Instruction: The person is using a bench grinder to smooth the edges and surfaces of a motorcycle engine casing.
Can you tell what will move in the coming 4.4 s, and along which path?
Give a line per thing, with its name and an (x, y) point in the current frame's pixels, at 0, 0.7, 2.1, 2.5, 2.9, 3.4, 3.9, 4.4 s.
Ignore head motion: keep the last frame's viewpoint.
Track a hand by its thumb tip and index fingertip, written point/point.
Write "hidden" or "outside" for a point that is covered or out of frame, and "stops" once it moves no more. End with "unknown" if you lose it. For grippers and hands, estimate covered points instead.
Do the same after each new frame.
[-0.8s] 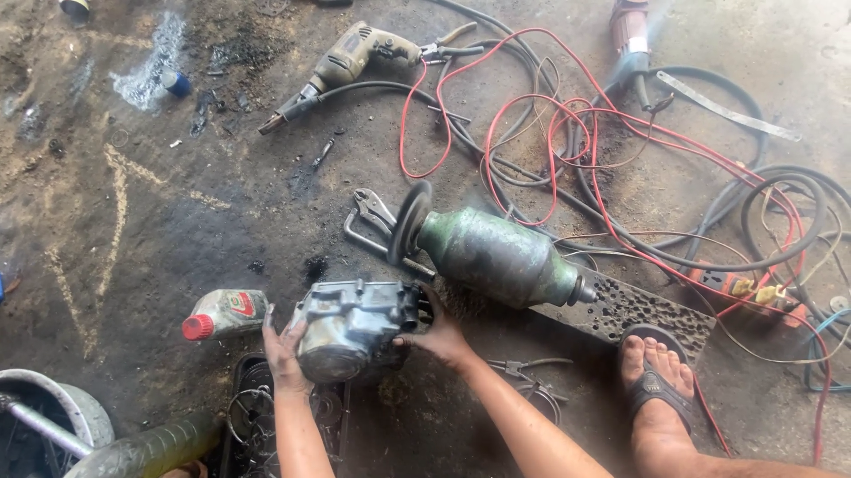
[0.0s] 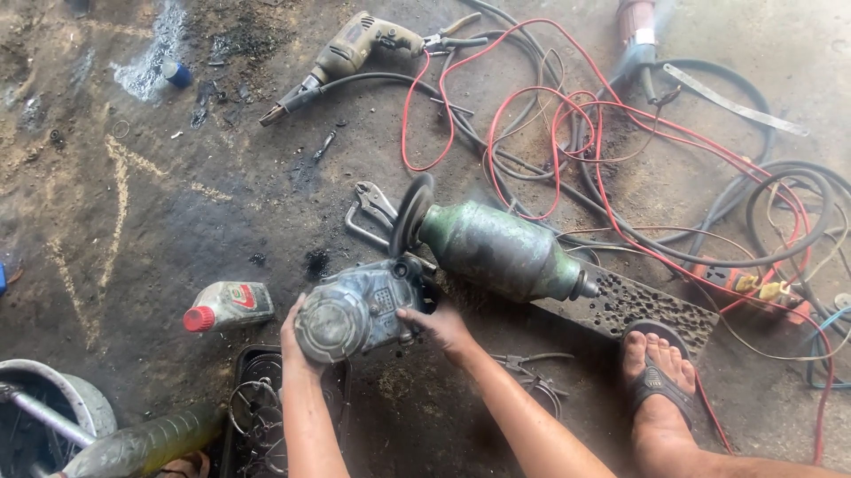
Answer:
silver metal engine casing: (359, 312) (351, 313) (370, 322) (375, 313) (359, 309) (377, 301) (370, 276) (358, 263)
left hand: (312, 294)/(300, 295) (295, 293)/(288, 294) (318, 302)/(288, 273) (336, 293)/(296, 262) (346, 306)/(269, 276) (349, 297)/(301, 267) (365, 284)/(311, 253) (366, 268)/(314, 237)
right hand: (398, 323)/(421, 294) (394, 319)/(416, 280) (398, 335)/(410, 307) (397, 320)/(416, 303) (398, 303)/(408, 294) (400, 306)/(410, 296) (373, 288)/(389, 266) (369, 269)/(385, 256)

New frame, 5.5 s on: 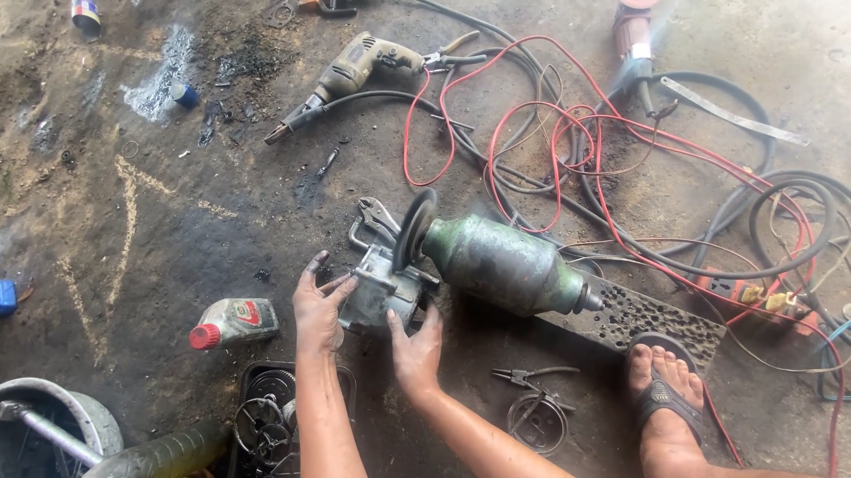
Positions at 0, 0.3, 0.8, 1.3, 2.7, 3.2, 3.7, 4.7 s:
silver metal engine casing: (386, 295) (386, 293) (376, 294) (373, 287) (373, 283) (372, 285) (348, 304) (333, 333)
left hand: (354, 279)/(326, 253) (359, 280)/(323, 253) (348, 257)/(314, 229) (351, 254)/(313, 220) (344, 272)/(306, 249) (343, 268)/(306, 244) (306, 303)/(270, 276) (323, 337)/(249, 314)
right hand: (391, 311)/(432, 300) (392, 308)/(423, 282) (373, 285)/(419, 292) (366, 290)/(399, 286) (364, 308)/(403, 283) (372, 285)/(382, 282) (352, 346)/(400, 298) (401, 358)/(401, 337)

